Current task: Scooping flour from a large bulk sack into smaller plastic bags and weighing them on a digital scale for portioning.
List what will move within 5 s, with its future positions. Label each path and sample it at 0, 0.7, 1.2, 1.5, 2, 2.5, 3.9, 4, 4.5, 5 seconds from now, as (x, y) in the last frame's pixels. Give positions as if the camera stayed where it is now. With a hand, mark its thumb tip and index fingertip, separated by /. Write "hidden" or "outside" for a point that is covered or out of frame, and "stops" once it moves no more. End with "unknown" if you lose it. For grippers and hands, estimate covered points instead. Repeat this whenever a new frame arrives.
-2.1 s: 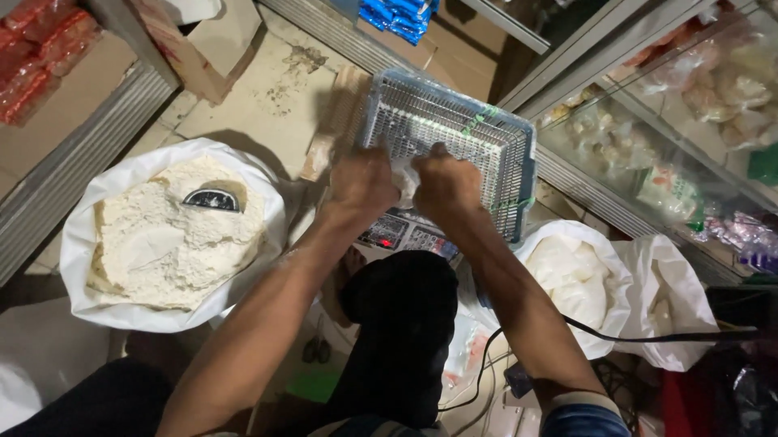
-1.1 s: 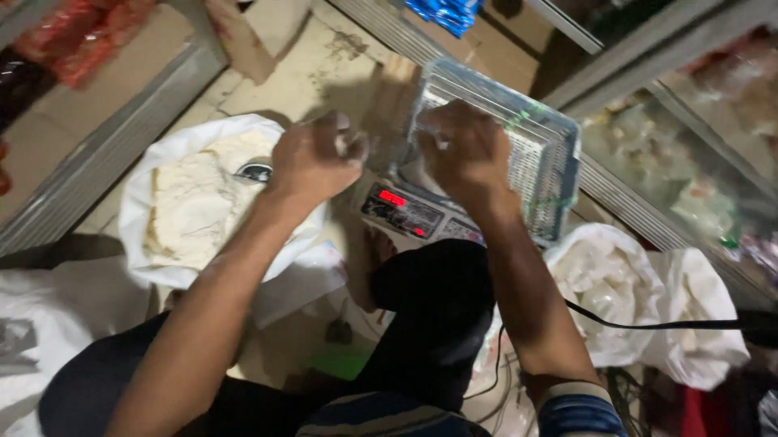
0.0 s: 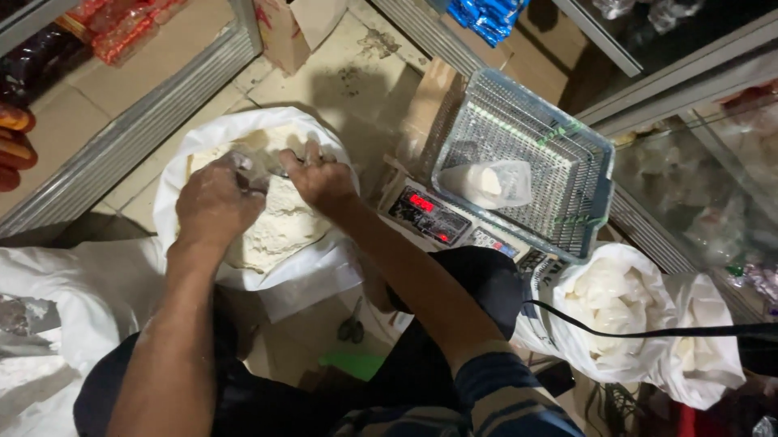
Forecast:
metal flour scoop: (275, 161) (285, 169) (337, 156) (518, 107) (536, 154) (501, 176) (553, 166) (549, 157) (328, 139) (291, 141)
left hand: (253, 193)/(242, 185) (242, 172)/(242, 168) (282, 157)/(281, 159) (334, 177)/(341, 163) (445, 190)/(442, 163) (468, 195)/(460, 160) (420, 179)/(428, 144) (397, 175)/(400, 143) (273, 164)/(275, 146) (251, 166)/(244, 141)
right hand: (296, 155)/(292, 155) (311, 192)/(325, 188) (385, 143)/(380, 141) (560, 114)/(560, 86) (570, 162)/(579, 133) (529, 186)/(529, 158) (571, 173)/(587, 162) (561, 164)/(580, 153) (359, 132)/(357, 104) (316, 140)/(302, 108)

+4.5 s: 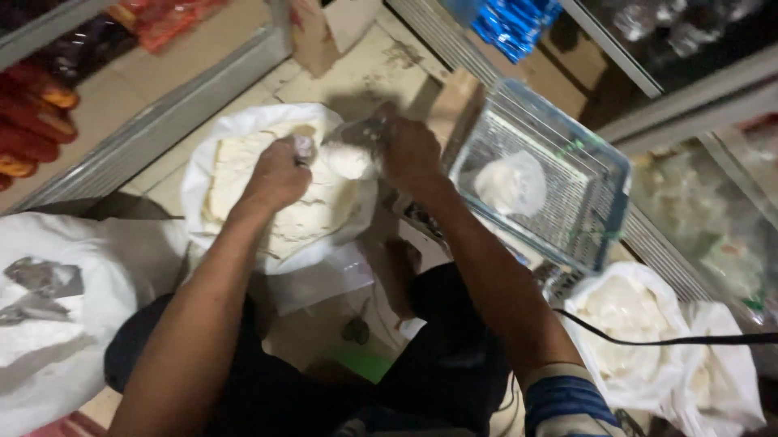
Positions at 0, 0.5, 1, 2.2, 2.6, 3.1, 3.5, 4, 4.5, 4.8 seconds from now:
small clear plastic bag of flour: (509, 185) (509, 185) (509, 185) (498, 201) (502, 198) (504, 184) stops
metal flour scoop: (354, 148) (320, 147) (562, 143) (522, 184) (532, 187) (566, 189) (571, 166) (339, 162) (363, 147) (564, 123)
left hand: (301, 168)/(304, 152) (281, 169)/(276, 145) (421, 166)/(417, 162) (494, 200)/(484, 187) (482, 195)/(486, 168) (460, 180)/(466, 153) (415, 184)/(421, 166) (295, 192)/(294, 179) (307, 182)/(305, 156) (358, 195)/(369, 173)
right hand: (384, 143)/(385, 116) (344, 147)/(334, 117) (605, 148)/(608, 126) (539, 196)/(549, 169) (555, 196)/(560, 170) (585, 195)/(592, 192) (576, 169)/(604, 159) (372, 169)/(371, 141) (404, 155)/(398, 126) (600, 142)/(616, 111)

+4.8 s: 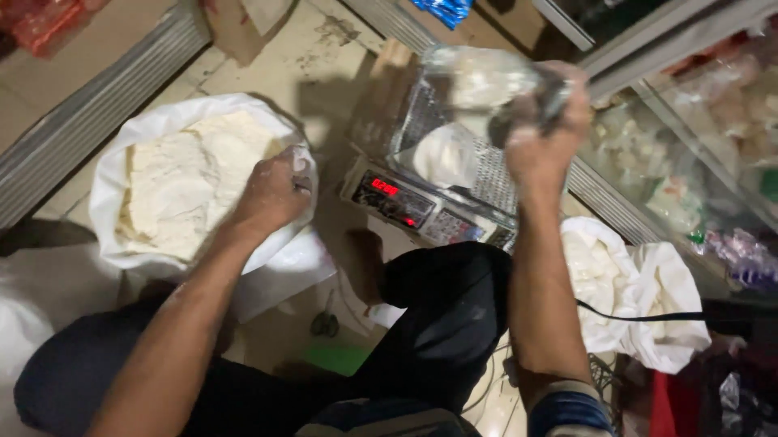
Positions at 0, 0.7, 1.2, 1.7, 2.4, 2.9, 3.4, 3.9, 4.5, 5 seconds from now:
small clear plastic bag of flour: (445, 157) (456, 168) (447, 170) (443, 159) (443, 159) (443, 159) (443, 159) (443, 159) (435, 168) (436, 167)
metal flour scoop: (486, 87) (476, 157) (469, 160) (500, 159) (511, 147) (324, 133) (269, 153) (515, 131) (455, 156) (463, 159)
left hand: (293, 188)/(303, 162) (444, 144)/(440, 153) (429, 150)/(421, 139) (422, 138)/(411, 124) (423, 140)/(421, 155) (251, 145)/(253, 135) (214, 165)/(226, 161) (349, 182)/(346, 169) (442, 194)/(422, 169) (441, 192)/(420, 157)
right hand: (524, 103)/(533, 70) (484, 178)/(497, 139) (490, 169)/(497, 140) (520, 167)/(524, 150) (531, 151)/(546, 139) (352, 132)/(355, 111) (301, 147)/(296, 125) (544, 136)/(554, 115) (478, 169)/(487, 131) (480, 168)/(488, 135)

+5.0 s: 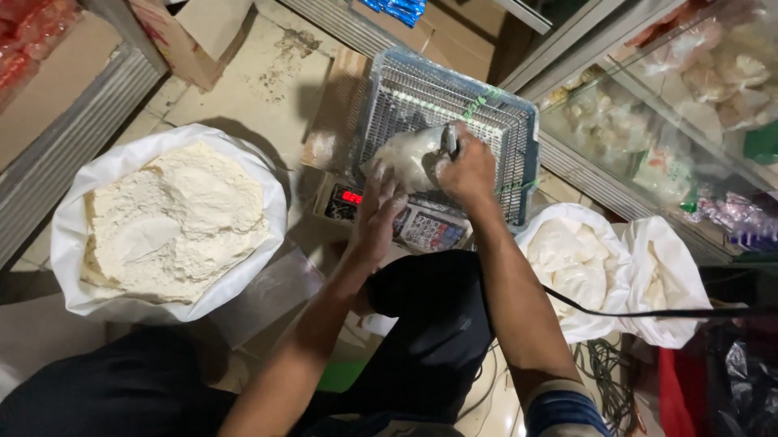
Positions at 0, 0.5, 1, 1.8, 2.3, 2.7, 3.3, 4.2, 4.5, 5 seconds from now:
metal flour scoop: (425, 155) (453, 149) (452, 150) (264, 147) (220, 152) (467, 129) (419, 154) (457, 150) (459, 150) (442, 122)
left hand: (402, 193)/(380, 159) (344, 184)/(335, 154) (345, 182)/(345, 160) (185, 157)/(207, 153) (144, 160)/(168, 159) (285, 156)/(296, 155) (368, 158)/(372, 156) (347, 148)/(347, 142) (351, 149)/(353, 144) (306, 138)/(313, 137)
right hand: (443, 163)/(448, 128) (465, 158)/(473, 146) (471, 155)/(479, 158) (290, 133)/(290, 119) (267, 157)/(244, 129) (467, 160)/(460, 132) (442, 161)/(439, 135) (466, 156)/(476, 151) (469, 151)/(479, 157) (456, 129)/(486, 113)

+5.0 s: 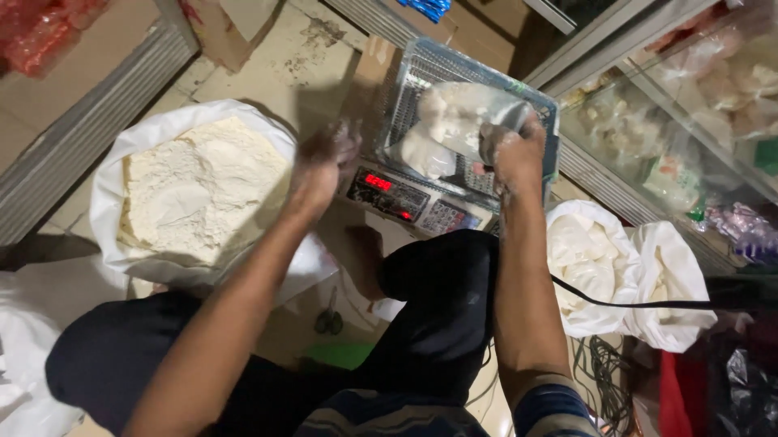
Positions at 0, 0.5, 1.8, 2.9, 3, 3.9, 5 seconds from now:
small clear plastic bag of flour: (424, 151) (424, 151) (424, 151) (438, 158) (436, 155) (447, 144) (443, 145)
metal flour scoop: (472, 117) (247, 132) (229, 189) stops
left hand: (342, 122)/(344, 123) (212, 183)/(209, 173) (327, 147)/(331, 132) (440, 136)/(437, 110) (436, 137)/(431, 109) (432, 119)/(428, 119) (439, 165)/(438, 117)
right hand: (486, 124)/(515, 111) (281, 136)/(265, 115) (445, 65)/(442, 70) (452, 146)/(436, 134) (457, 148)/(445, 127) (472, 160)/(478, 125) (463, 146)/(476, 128)

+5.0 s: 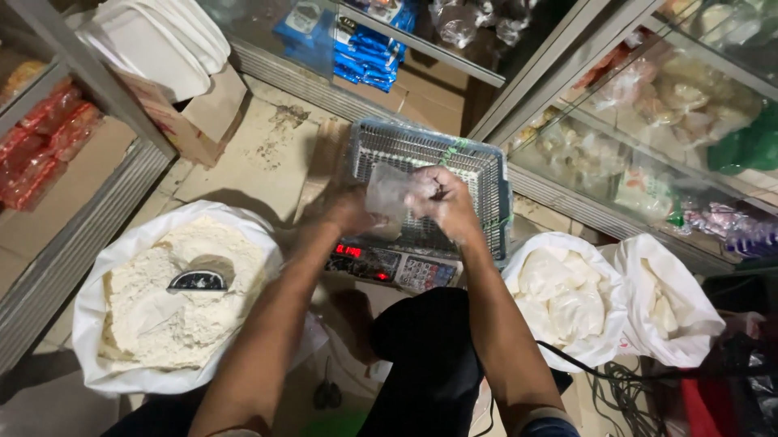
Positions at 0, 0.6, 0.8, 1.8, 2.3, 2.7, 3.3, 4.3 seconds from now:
small clear plastic bag of flour: (387, 202) (389, 209) (390, 207) (395, 207) (399, 210) (389, 214) (397, 203) (403, 198)
left hand: (386, 221)/(380, 177) (375, 217)/(372, 208) (370, 218)/(368, 208) (408, 222)/(403, 200) (404, 217)/(378, 201) (410, 218)/(393, 200) (404, 209)/(395, 207) (410, 210)/(399, 207)
right hand: (404, 200)/(414, 181) (387, 211)/(387, 210) (386, 220)/(391, 214) (388, 204)/(389, 195) (420, 213)/(405, 192) (394, 214)/(388, 209) (393, 198)/(390, 199) (404, 189)/(399, 203)

